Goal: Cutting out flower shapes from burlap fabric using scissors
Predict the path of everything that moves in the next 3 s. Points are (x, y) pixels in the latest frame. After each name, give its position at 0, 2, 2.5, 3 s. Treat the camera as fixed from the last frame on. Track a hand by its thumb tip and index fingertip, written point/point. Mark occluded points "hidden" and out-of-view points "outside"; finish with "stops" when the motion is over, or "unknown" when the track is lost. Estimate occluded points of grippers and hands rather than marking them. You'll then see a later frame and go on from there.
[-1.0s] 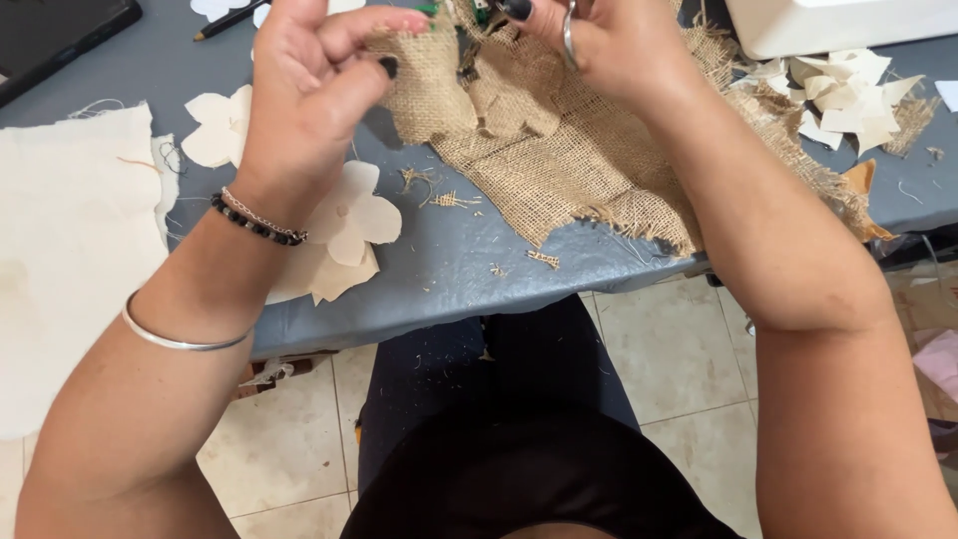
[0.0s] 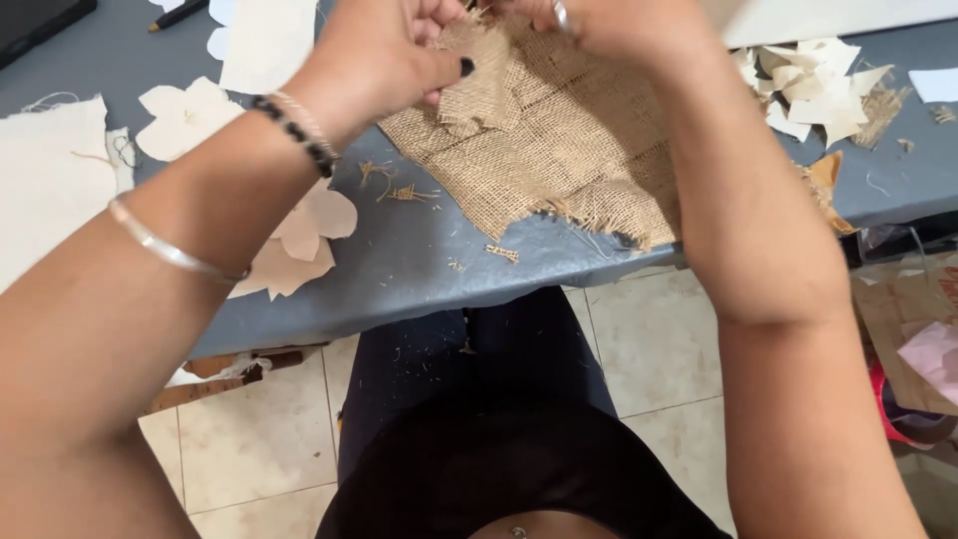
metal scissors: (557, 12) (562, 20) (681, 40) (853, 70)
burlap flower cutout: (476, 78) hidden (195, 131) (205, 105)
right hand: (547, 27)/(529, 28) (502, 1)/(516, 29) unknown

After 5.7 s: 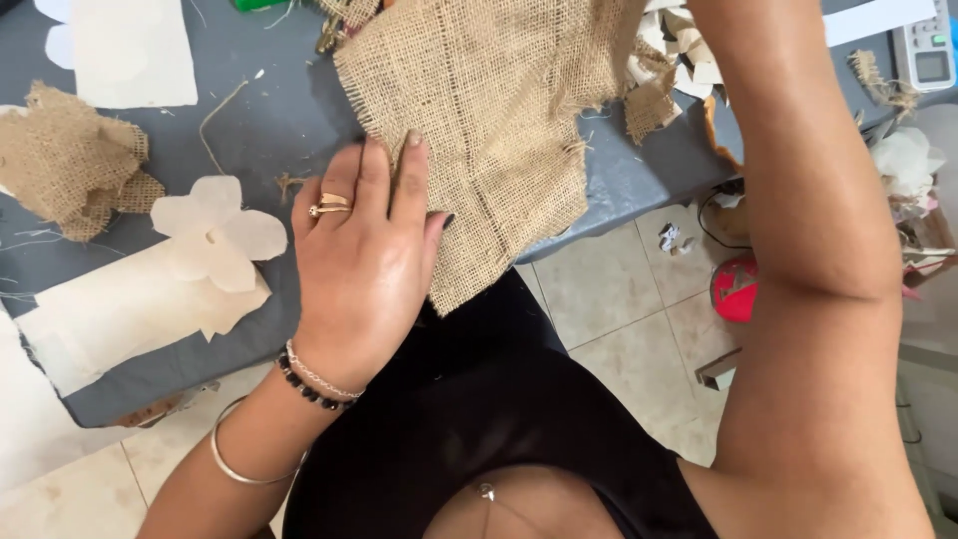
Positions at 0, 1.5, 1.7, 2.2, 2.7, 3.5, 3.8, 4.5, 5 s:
metal scissors: hidden (619, 272) (616, 292) (610, 274) (612, 269) (610, 296) (587, 315) (577, 344) (577, 344)
large burlap sheet: (486, 120) (466, 169) (478, 163) stops
burlap flower cutout: (63, 153) (63, 153) (63, 153) (108, 173) (236, 189) (489, 221) (484, 229) (450, 220) (441, 221)
left hand: (437, 213)/(413, 141) (451, 302)/(457, 298) (444, 349)/(444, 331) (99, 196)/(52, 195) outside (487, 259)/(498, 239) (474, 270)/(479, 258) (447, 279)/(451, 241) (461, 257)/(467, 248)
right hand: (849, 46)/(882, 7) (627, 360)/(606, 325) (617, 373)/(598, 342) (594, 361)/(573, 330) (602, 351)/(574, 325) (599, 376)/(572, 344) (609, 398)/(582, 367) (610, 419)/(591, 393) (607, 422)/(585, 397)

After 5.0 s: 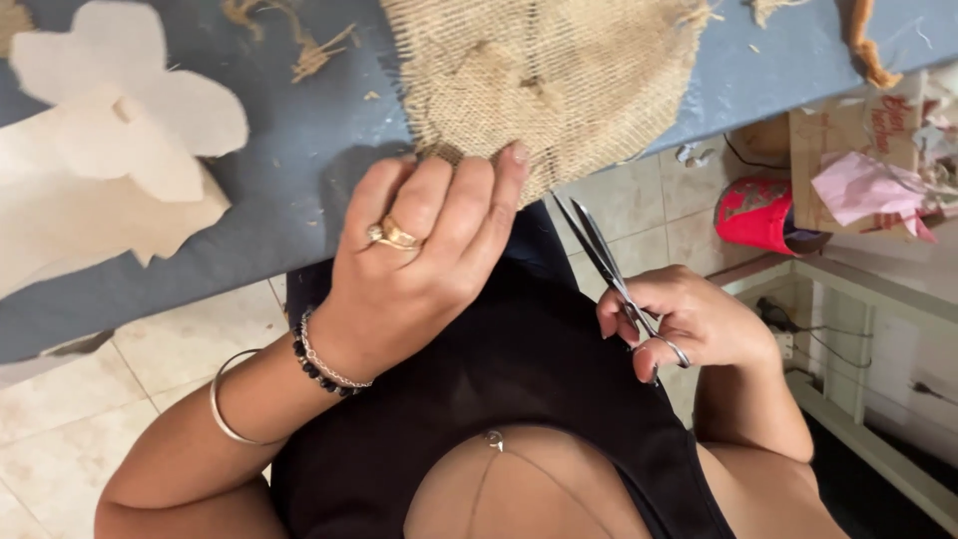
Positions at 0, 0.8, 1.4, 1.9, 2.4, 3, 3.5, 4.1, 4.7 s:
metal scissors: (614, 277) (596, 252) (609, 246) (615, 246) (615, 248) (600, 218) (601, 220) (598, 205) (585, 228)
large burlap sheet: (546, 45) (532, 39) (511, 18) (506, 17) (507, 11) outside outside (500, 6) (462, 29)
burlap flower cutout: (491, 108) (499, 110) (494, 102) (491, 104) (489, 100) (485, 116) (482, 116) (477, 132) (448, 181)
left hand: (502, 163)/(514, 152) (532, 169)/(542, 151) (522, 194)/(547, 145) (521, 195)/(546, 141) (521, 197)/(545, 139) (525, 220)/(547, 160) (516, 207)/(542, 153) (522, 220)/(541, 173) (487, 267)/(488, 235)
right hand: (643, 373)/(611, 334) (598, 355)/(587, 312) (601, 350)/(604, 320) (595, 340)/(619, 322) (599, 344)/(627, 336) (598, 314)/(609, 302) (595, 313)/(614, 303) (604, 302)/(621, 287) (625, 324)/(627, 291)

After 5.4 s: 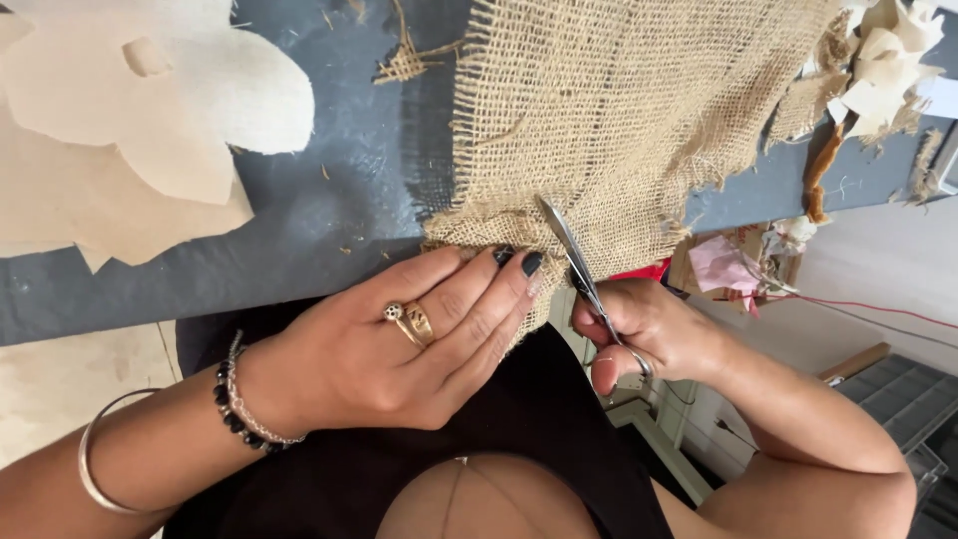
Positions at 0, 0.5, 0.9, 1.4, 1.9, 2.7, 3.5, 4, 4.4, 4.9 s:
metal scissors: (584, 280) (577, 283) (573, 276) (601, 270) (605, 242) (567, 236) hidden hidden hidden (913, 467)
large burlap sheet: (606, 112) (606, 109) (605, 109) (611, 92) (609, 75) (599, 58) (649, 228) stops
burlap flower cutout: (494, 243) (492, 247) (472, 254) (454, 299) (433, 279) (416, 289) hidden hidden (703, 180) (531, 439)
left hand: (506, 335)/(529, 292) (506, 351)/(523, 301) (486, 361)/(501, 309) (461, 385)/(465, 348) (423, 366)/(450, 328) (406, 384)/(444, 341) unknown
right hand: (602, 383)/(604, 339) (608, 391)/(586, 334) (600, 385)/(601, 333) (677, 389)/(677, 316) (657, 341)/(669, 275) (628, 326)/(646, 255) unknown

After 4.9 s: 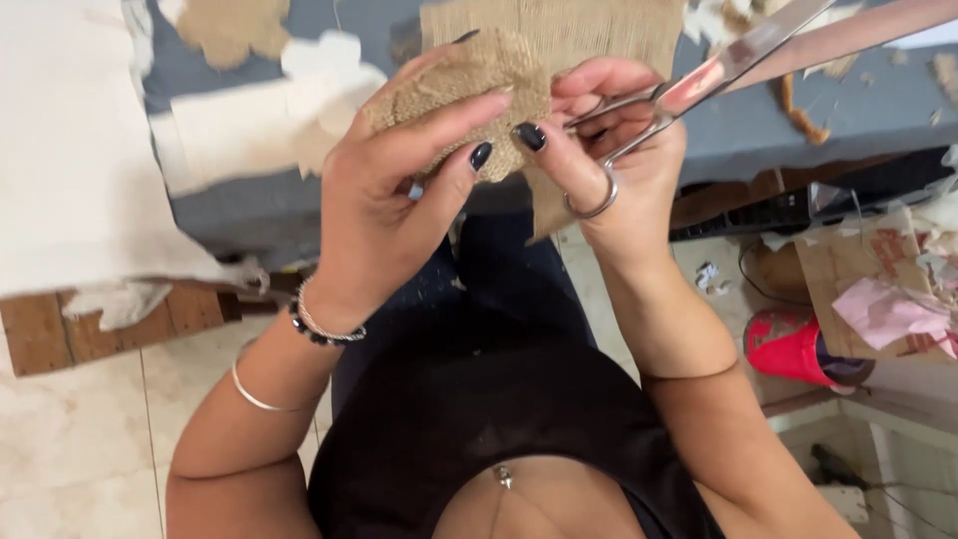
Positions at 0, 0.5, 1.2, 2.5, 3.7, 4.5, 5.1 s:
metal scissors: (692, 90) (626, 243) (530, 259) (521, 237) (533, 208) (551, 234) (563, 234)
burlap flower cutout: (464, 112) (439, 179) (467, 191) (454, 173) (499, 200) (484, 197) (502, 218)
small square burlap piece: (457, 87) (429, 144) (458, 161) (438, 145) (474, 180) (457, 181) (482, 196)
left hand: (470, 148)/(494, 96) (461, 205)/(451, 134) (493, 212)/(479, 148) (469, 195)/(452, 137) (500, 283)/(469, 180) (470, 228)/(456, 188) (504, 236)/(503, 203)
right hand: (537, 120)/(564, 88) (582, 347)/(550, 265) (517, 362)/(512, 307) (513, 344)/(508, 299) (515, 344)/(520, 304) (534, 340)/(544, 308) (554, 344)/(538, 292)

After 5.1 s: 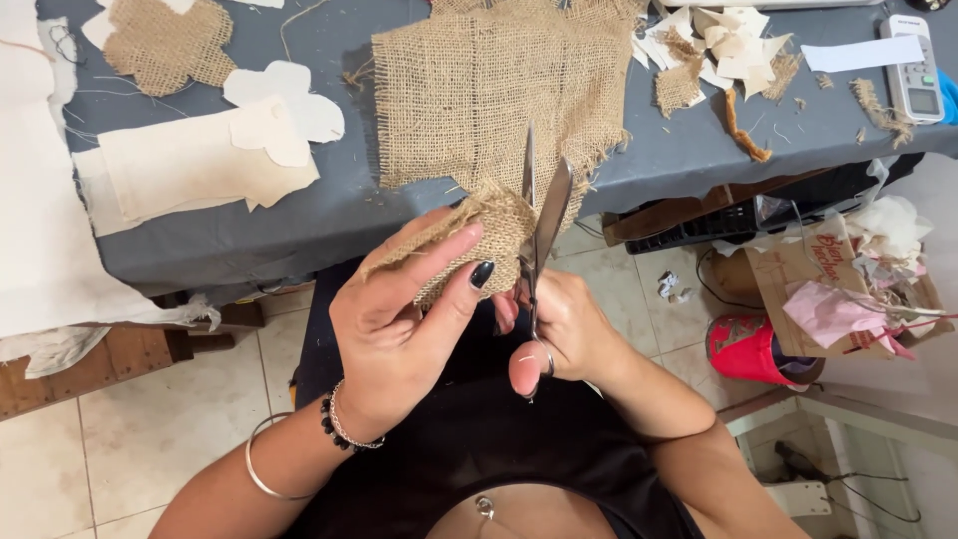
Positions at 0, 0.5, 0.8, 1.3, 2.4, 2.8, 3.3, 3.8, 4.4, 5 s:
metal scissors: (533, 262) (528, 257) (526, 254) (615, 208) (623, 213) (530, 292) (513, 277) (506, 275) (501, 276) (491, 258)
burlap flower cutout: (472, 252) (465, 246) (460, 238) (471, 273) (483, 242) (460, 200) (452, 194) (433, 176) (426, 187) (418, 183)
small square burlap piece: (449, 229) (446, 226) (434, 221) (460, 245) (463, 222) (438, 180) (433, 177) (417, 159) (412, 167) (405, 167)
left hand: (475, 269)/(471, 237) (469, 269)/(466, 234) (459, 263)/(449, 226) (462, 287)/(488, 268) (495, 295)/(495, 252) (472, 255)/(475, 212) (466, 247)/(479, 206) (445, 233)/(461, 182) (438, 230)/(457, 190) (438, 224)/(443, 183)
right hand: (531, 377)/(511, 321) (525, 377)/(512, 322) (515, 364)/(523, 323) (548, 301)/(533, 261) (521, 285)/(530, 290) (529, 397)/(504, 329) (500, 385)/(503, 331) (493, 380)/(512, 337) (491, 378)/(504, 335) (484, 366)/(497, 323)

